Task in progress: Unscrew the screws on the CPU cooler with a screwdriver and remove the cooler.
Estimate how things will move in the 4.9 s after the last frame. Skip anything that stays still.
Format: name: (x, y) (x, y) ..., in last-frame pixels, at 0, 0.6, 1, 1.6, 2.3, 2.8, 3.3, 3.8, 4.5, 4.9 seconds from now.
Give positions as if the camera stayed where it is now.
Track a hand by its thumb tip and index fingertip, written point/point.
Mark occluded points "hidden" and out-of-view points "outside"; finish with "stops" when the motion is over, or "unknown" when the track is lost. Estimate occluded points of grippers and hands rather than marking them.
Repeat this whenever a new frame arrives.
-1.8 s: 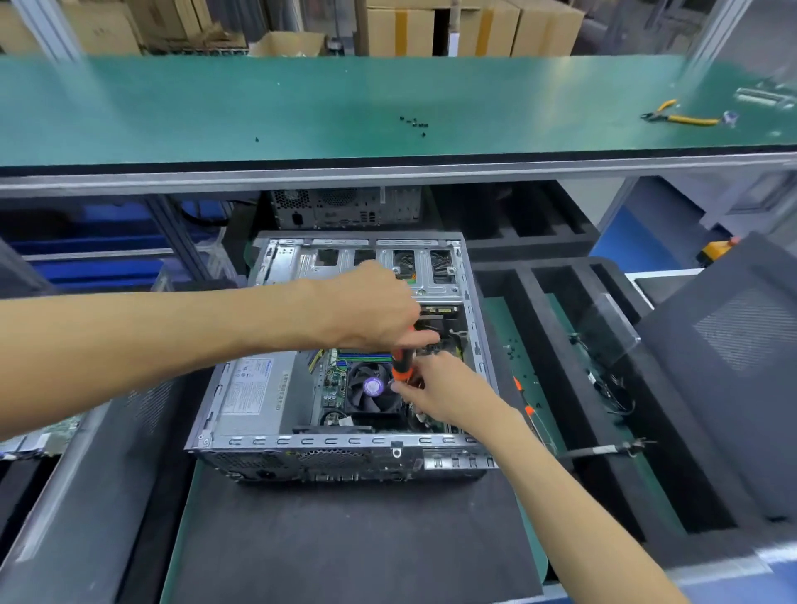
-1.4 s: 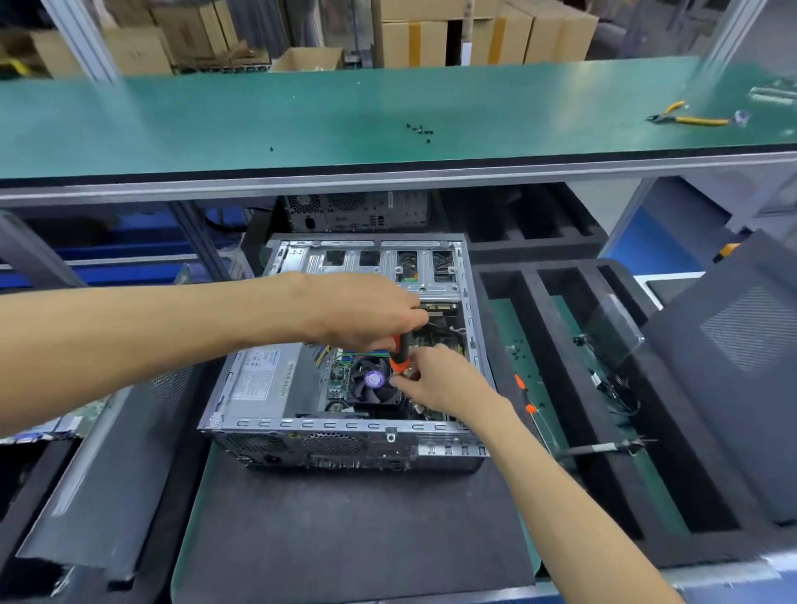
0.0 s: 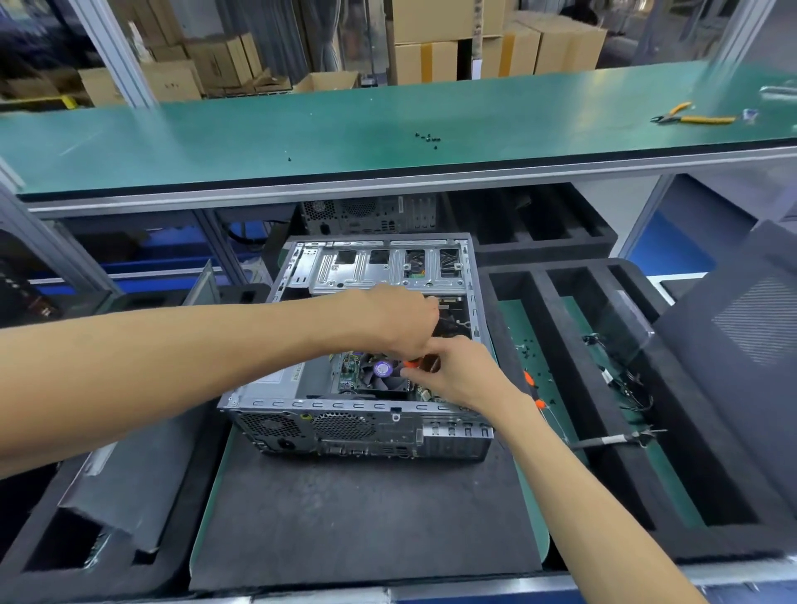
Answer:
orange and black screwdriver: (420, 362) (434, 334) (447, 327) (435, 334) (438, 333) (424, 325) (434, 341) (423, 345) (432, 353) (407, 365)
left hand: (444, 334)/(417, 310) (383, 400)/(392, 335) (385, 404)/(387, 358) (386, 403)/(391, 357) (387, 404)/(395, 353) (431, 311)/(444, 301) (393, 394)/(399, 347) stops
right hand: (402, 369)/(405, 363) (414, 340)/(438, 368) (420, 333)/(426, 354) (412, 343)/(421, 360) (412, 341)/(432, 364) (402, 348)/(413, 344) (430, 335)/(455, 339) (418, 342)/(451, 344) (424, 354)/(431, 361) (410, 363)/(424, 357)

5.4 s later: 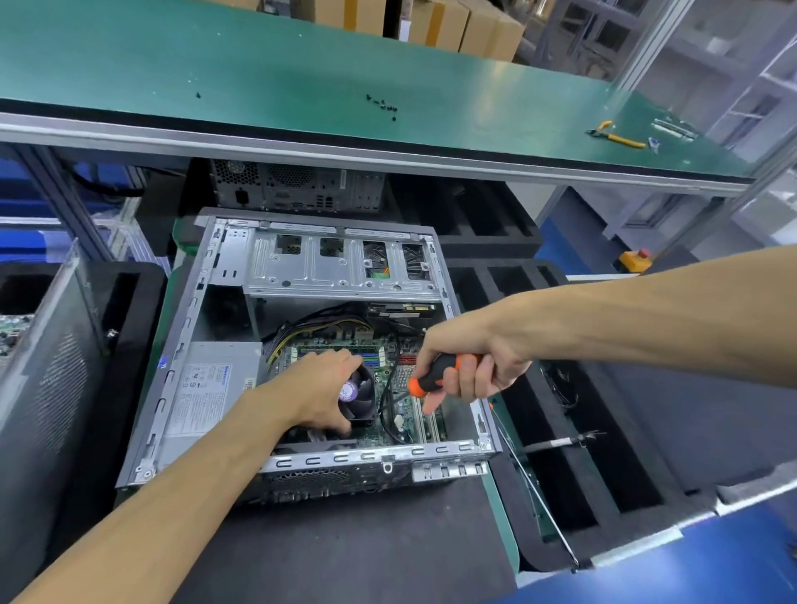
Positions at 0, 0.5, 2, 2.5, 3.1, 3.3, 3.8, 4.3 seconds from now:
orange and black screwdriver: (430, 380) (415, 390) (432, 383) (411, 388) (429, 380) (430, 381) (431, 385) (432, 389)
right hand: (418, 381)/(432, 412) (432, 381)/(445, 379) (424, 381)/(445, 403) (418, 370)/(435, 381) (424, 386)/(439, 388) (423, 387)/(440, 388) (425, 388)/(442, 392) (426, 393)/(439, 396)

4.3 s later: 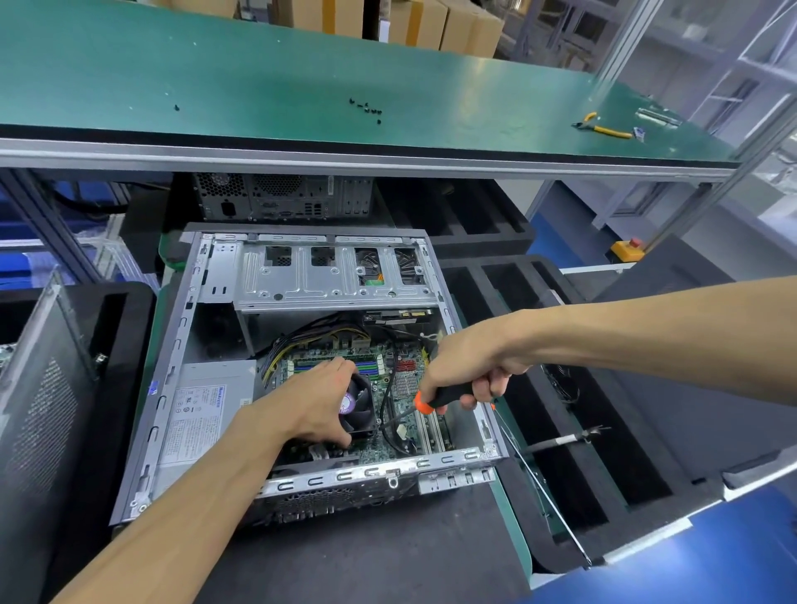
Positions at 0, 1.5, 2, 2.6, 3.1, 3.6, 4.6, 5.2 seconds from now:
orange and black screwdriver: (435, 397) (429, 393) (430, 397) (432, 401) (417, 408) (421, 409) hidden (418, 407)
right hand: (428, 402)/(442, 405) (426, 389)/(436, 403) (406, 413)/(434, 414) (432, 401)/(451, 422) (428, 388)/(450, 403) (430, 405)/(454, 400) (423, 417)/(441, 429) (421, 400)/(446, 410)

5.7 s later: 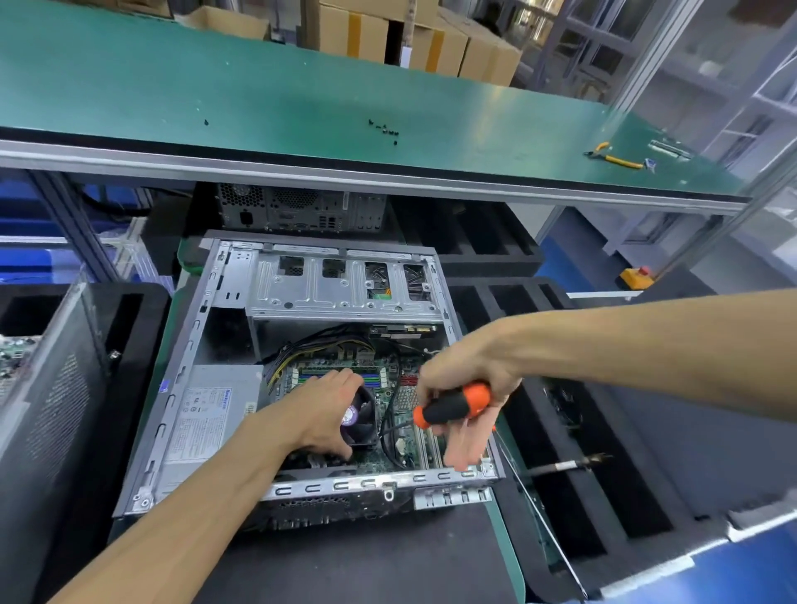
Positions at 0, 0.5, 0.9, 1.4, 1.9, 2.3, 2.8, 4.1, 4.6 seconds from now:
orange and black screwdriver: (436, 411) (435, 407) (435, 404) (412, 426) (415, 414) (424, 408) (430, 410) (434, 413) (441, 403)
right hand: (427, 410)/(438, 430) (416, 426)/(443, 417) (423, 407)/(435, 423) (429, 422)/(445, 423) (420, 412)/(444, 412) (415, 401)/(446, 399) (421, 402)/(451, 400) (431, 403)/(463, 420) (433, 395)/(446, 425)

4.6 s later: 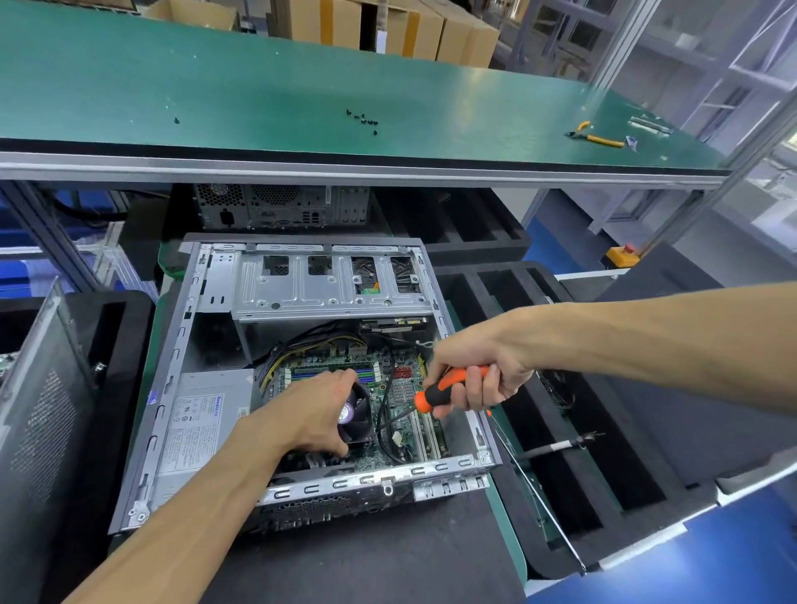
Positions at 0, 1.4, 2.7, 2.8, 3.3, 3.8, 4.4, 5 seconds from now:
orange and black screwdriver: (435, 396) (414, 412) (438, 413) (439, 413) (438, 419) (441, 415) (440, 421) (443, 432)
right hand: (426, 388)/(441, 417) (410, 406)/(448, 406) (430, 415)/(446, 437) (429, 414)/(446, 436) (428, 419)/(444, 443) (432, 412)/(447, 441) (431, 421)/(448, 445) (433, 433)/(450, 452)

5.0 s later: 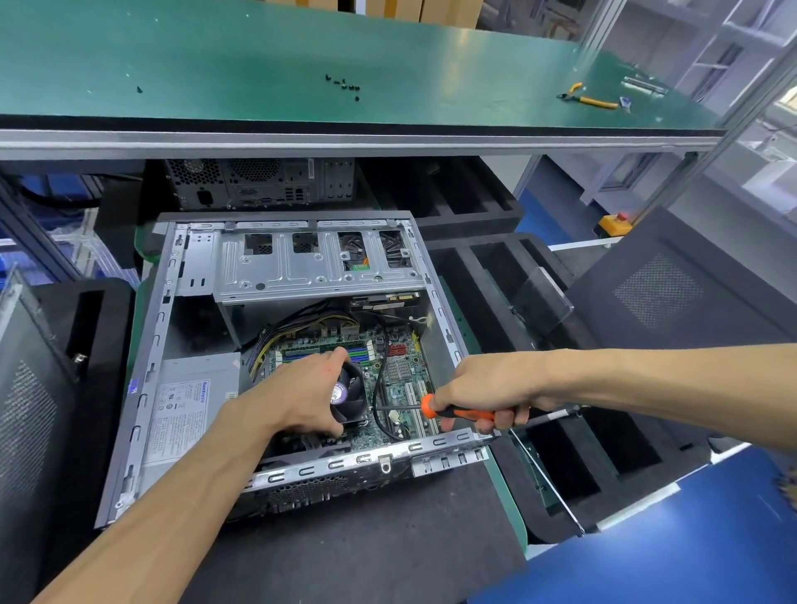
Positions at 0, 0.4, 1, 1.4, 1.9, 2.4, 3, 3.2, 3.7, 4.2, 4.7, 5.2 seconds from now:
orange and black screwdriver: (440, 407) (440, 411) (438, 410) (439, 409) (439, 397) (413, 384) (416, 369) (413, 393) (410, 392) (407, 391) hidden hidden
right hand: (429, 408)/(447, 427) (430, 410)/(451, 429) (429, 411)/(447, 430) (432, 410)/(448, 429) (428, 396)/(445, 429) (419, 385)/(449, 396) (404, 375)/(420, 389) (416, 388)/(431, 405) (399, 381)/(424, 381) (405, 382)/(421, 395) (397, 388)/(427, 396) (410, 390)/(424, 402)

